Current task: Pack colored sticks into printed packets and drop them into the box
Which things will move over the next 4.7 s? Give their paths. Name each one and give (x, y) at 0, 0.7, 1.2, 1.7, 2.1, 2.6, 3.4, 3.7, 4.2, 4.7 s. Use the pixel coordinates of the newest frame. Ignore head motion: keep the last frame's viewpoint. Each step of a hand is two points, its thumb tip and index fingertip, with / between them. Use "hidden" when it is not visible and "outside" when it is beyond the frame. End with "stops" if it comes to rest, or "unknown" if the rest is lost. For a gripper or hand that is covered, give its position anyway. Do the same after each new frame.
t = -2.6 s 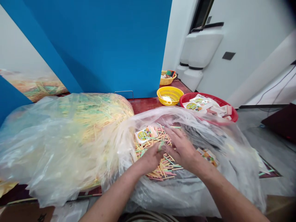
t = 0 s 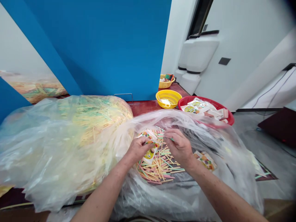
printed packet: (151, 152) (155, 156) (161, 170) (200, 166) (194, 170) stops
bunch of colored sticks: (161, 140) (168, 137) hidden hidden hidden hidden hidden hidden hidden hidden
bunch of colored sticks: hidden hidden hidden hidden hidden (160, 139) (148, 139) (159, 148) (163, 156) (172, 154)
left hand: (154, 144)/(151, 149) (153, 150)/(157, 145) (158, 157)/(164, 150) (154, 153)/(155, 152) (145, 155)/(145, 154) (160, 139)/(164, 141) (151, 134)/(151, 136) (166, 152)/(164, 157) (168, 162)/(174, 161) (164, 150)/(170, 151)
right hand: (167, 137)/(163, 138) (175, 149)/(167, 146) (170, 158)/(161, 150) (205, 160)/(198, 153) (159, 163)/(157, 161) (165, 142)/(168, 149) (156, 150)/(152, 153) (164, 150)/(161, 148) (167, 156)/(163, 158) (175, 154)/(174, 159)

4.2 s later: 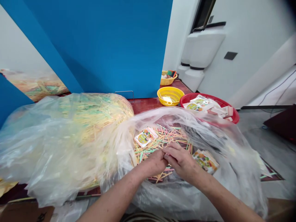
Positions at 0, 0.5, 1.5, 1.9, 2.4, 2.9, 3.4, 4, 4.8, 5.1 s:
printed packet: (145, 136) (145, 136) (148, 136) (149, 139) (150, 139) (151, 143) (152, 152) (205, 164) stops
bunch of colored sticks: (164, 154) (173, 152) (178, 147) (166, 131) (158, 133) (159, 130) hidden hidden hidden hidden
bunch of colored sticks: hidden hidden hidden hidden hidden hidden hidden hidden (156, 141) (152, 147)
left hand: (169, 161)/(175, 160) (165, 148)/(171, 149) (148, 136)/(142, 134) (144, 134)/(144, 132) (149, 137)/(146, 138) (150, 137)/(152, 141) (149, 148)/(155, 144) (143, 153)/(145, 151) (164, 142)/(166, 140) (148, 134)/(154, 137)
right hand: (168, 155)/(163, 156) (176, 152)/(175, 157) (180, 147)/(179, 151) (168, 134)/(167, 134) (161, 133)/(158, 135) (168, 136)/(160, 135) (181, 151)/(168, 131) (163, 170)/(160, 161) (160, 148)/(156, 146) (158, 153)/(153, 141)

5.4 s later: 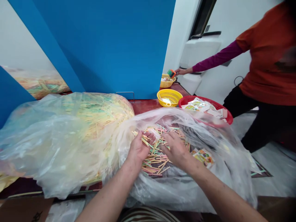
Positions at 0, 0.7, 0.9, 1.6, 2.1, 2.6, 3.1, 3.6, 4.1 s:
printed packet: (152, 134) (152, 134) (152, 134) (152, 138) (152, 138) (152, 137) (155, 149) (156, 149) (154, 146)
bunch of colored sticks: (144, 139) (155, 138) (156, 151) (174, 142) (166, 137) (162, 128) (160, 140) hidden hidden
left hand: (143, 131)/(146, 133) (163, 142)/(162, 147) (165, 159)/(167, 154) (150, 136)/(145, 134) (147, 134)/(149, 135) (152, 137)/(149, 142) (156, 144)/(151, 152) (154, 144)/(156, 150) (151, 149)/(152, 153)
right hand: (162, 143)/(159, 138) (163, 139)/(159, 140) (159, 153)/(157, 155) (174, 145)/(175, 149) (165, 141)/(166, 145) (165, 131)/(163, 134) (170, 144)/(161, 144) (171, 139)/(165, 133) (173, 140)/(174, 145)

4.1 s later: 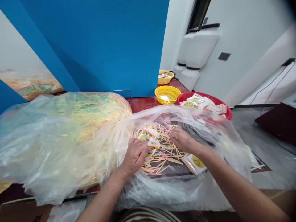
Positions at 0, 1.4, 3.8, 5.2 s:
printed packet: (152, 147) (189, 161) (183, 163) (183, 163)
bunch of colored sticks: hidden hidden (164, 123) (158, 144)
left hand: (150, 148)/(151, 152) (155, 151)/(156, 146) (162, 134)/(165, 136) (159, 149)/(161, 147)
right hand: (172, 139)/(173, 144) (199, 157)/(192, 145) (165, 132)/(161, 131) (162, 146)/(159, 149)

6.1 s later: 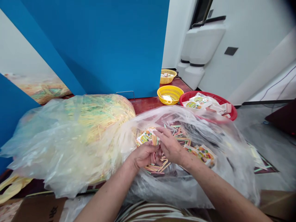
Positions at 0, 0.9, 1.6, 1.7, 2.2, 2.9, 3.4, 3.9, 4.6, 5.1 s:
printed packet: (145, 137) (145, 137) (150, 137) (148, 137) (147, 138) (148, 147) (143, 154) (141, 154) (150, 152) (185, 160)
bunch of colored sticks: (154, 147) (171, 142) (157, 132) (154, 133) (153, 136) (157, 131) hidden hidden hidden hidden
left hand: (161, 149)/(162, 150) (158, 148)/(158, 140) (146, 132)/(146, 134) (146, 133)/(146, 134) (147, 132)/(146, 138) (152, 140)/(154, 146) (153, 142)/(158, 144) (150, 142)/(156, 144) (158, 149)/(159, 147) (147, 142)/(149, 135)
right hand: (160, 144)/(151, 135) (171, 145)/(168, 149) (158, 133)/(158, 138) (158, 135)/(155, 140) (159, 135)/(158, 139) (166, 134)/(159, 134) (164, 141)/(155, 141) (166, 146)/(155, 146) (165, 154)/(160, 137) (169, 155)/(165, 151)

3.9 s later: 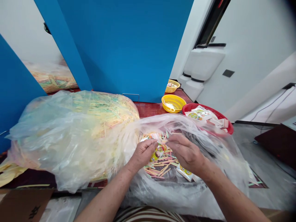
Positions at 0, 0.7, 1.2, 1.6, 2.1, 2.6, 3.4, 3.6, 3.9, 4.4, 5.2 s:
printed packet: (159, 151) (163, 151) (196, 161) stops
printed packet: (152, 137) (152, 137) (152, 137) (152, 137) (152, 137) (152, 137) (152, 137) (152, 137) (155, 138) (155, 140) (155, 142)
bunch of colored sticks: hidden hidden hidden hidden hidden (164, 141) (158, 149) (160, 149) (175, 141) (173, 142) (163, 137)
left hand: (158, 144)/(161, 147) (164, 151)/(164, 151) (149, 145)/(152, 139) stops
right hand: (175, 149)/(165, 147) (171, 157)/(168, 140) (171, 160)/(168, 156) (151, 156)/(148, 154) (150, 159)/(147, 157) (162, 143)/(163, 149) (161, 149)/(157, 149) (166, 146)/(164, 151) (176, 143)/(176, 147) (174, 144)/(173, 147) (164, 140)/(163, 143)

